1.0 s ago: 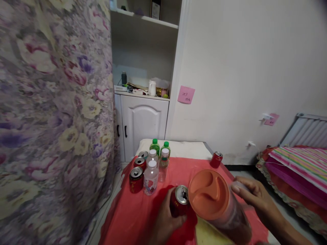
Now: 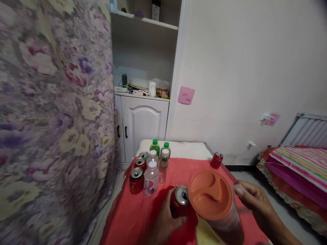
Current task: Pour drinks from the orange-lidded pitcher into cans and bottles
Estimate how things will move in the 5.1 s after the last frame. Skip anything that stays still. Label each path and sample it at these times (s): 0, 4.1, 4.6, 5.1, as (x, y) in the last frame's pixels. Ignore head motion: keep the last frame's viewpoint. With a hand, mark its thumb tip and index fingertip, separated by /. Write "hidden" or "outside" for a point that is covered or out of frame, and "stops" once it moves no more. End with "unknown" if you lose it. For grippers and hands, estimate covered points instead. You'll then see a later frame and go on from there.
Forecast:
clear pitcher with orange lid: (217, 206) (214, 192) stops
left hand: (187, 218)/(181, 190) (183, 217)/(172, 192) unknown
right hand: (235, 187)/(248, 200) (254, 217)/(250, 211) (257, 213)/(252, 209) (262, 214)/(256, 208)

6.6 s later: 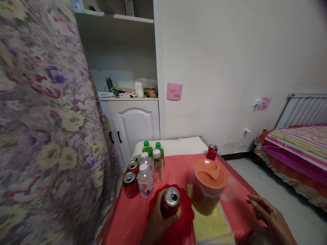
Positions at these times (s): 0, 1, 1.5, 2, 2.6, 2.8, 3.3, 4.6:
red drink can: (171, 203) (160, 198) (166, 210) (169, 213) (171, 214) (171, 215) (172, 214) (171, 212)
left hand: (176, 215)/(167, 191) (169, 207)/(159, 186) (176, 225)/(166, 197) (179, 233)/(170, 199) (174, 234)/(170, 200) (172, 235)/(170, 200) (171, 233)/(170, 200) (177, 227)/(169, 198)
right hand: (253, 200)/(249, 197) (252, 201)/(249, 198) (254, 203)/(249, 199) (253, 204)/(248, 199) (253, 204)/(249, 200) (252, 204)/(248, 200) (252, 203)/(249, 200) (257, 214)/(253, 208)

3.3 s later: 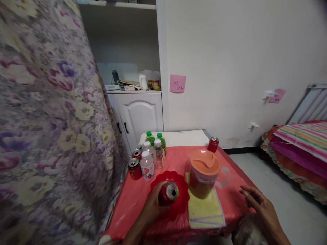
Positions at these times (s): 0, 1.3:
right hand: (243, 190)/(241, 188) (246, 199)/(244, 195)

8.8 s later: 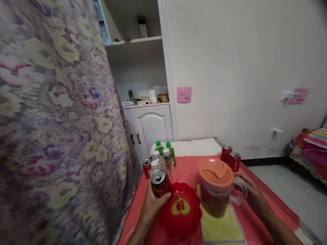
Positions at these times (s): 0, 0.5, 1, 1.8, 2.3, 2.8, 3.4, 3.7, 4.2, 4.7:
clear pitcher with orange lid: (215, 187) (215, 187) (217, 186) (218, 186) (218, 185) (216, 186) (225, 199) (221, 203) (214, 203) (212, 208)
red can with black top band: (161, 185) (169, 185) (171, 190) (173, 190) (174, 190) (174, 190) (177, 193) (176, 195) (175, 196) (175, 197)
left hand: (170, 191)/(158, 173) (172, 188)/(167, 177) (178, 197)/(171, 181) (179, 197)/(170, 178) (181, 197)/(174, 180) (179, 198)/(171, 179) (182, 205)/(178, 183) (183, 207)/(178, 184) (180, 211)/(177, 185) (180, 212)/(177, 185)
right hand: (237, 179)/(232, 175) (243, 175)/(233, 180) (244, 178)/(237, 190) (241, 184)/(236, 192) (237, 180)/(241, 193) (232, 178)/(240, 194) (243, 185)/(257, 204) (238, 185)/(254, 204) (226, 184)/(245, 202) (219, 185)/(235, 202)

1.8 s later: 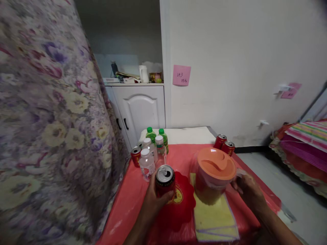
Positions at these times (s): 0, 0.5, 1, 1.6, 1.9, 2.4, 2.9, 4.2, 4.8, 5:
clear pitcher with orange lid: (213, 176) (213, 175) (211, 177) (221, 191) (218, 195) (213, 197) (212, 203) stops
red can with black top band: (166, 182) (167, 183) (166, 182) (170, 187) (170, 188) (168, 190) stops
left hand: (173, 190)/(162, 169) (174, 191)/(166, 171) (172, 192)/(163, 170) (176, 200)/(171, 174) (177, 203)/(172, 176) (174, 208)/(170, 178) (174, 209)/(170, 178) (178, 210)/(171, 180) (174, 210)/(170, 179) (173, 210)/(169, 179)
right hand: (242, 176)/(233, 183) (237, 172)/(239, 184) (232, 170)/(238, 185) (247, 179)/(258, 197) (244, 180)/(259, 198) (234, 180)/(252, 198) (227, 182)/(243, 200) (221, 183)/(239, 198) (217, 182)/(234, 195) (217, 181)/(232, 192)

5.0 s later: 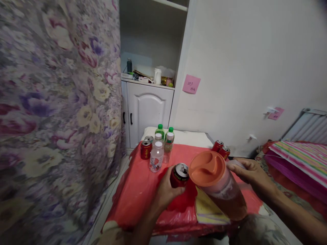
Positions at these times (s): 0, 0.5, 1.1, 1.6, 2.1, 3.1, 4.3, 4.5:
right hand: (227, 163)/(235, 174) (227, 163)/(236, 176) (228, 165)/(232, 173) (228, 163)/(242, 176) (230, 164)/(239, 174) (229, 163)/(239, 173) (229, 164)/(236, 174) (228, 164)/(236, 174)

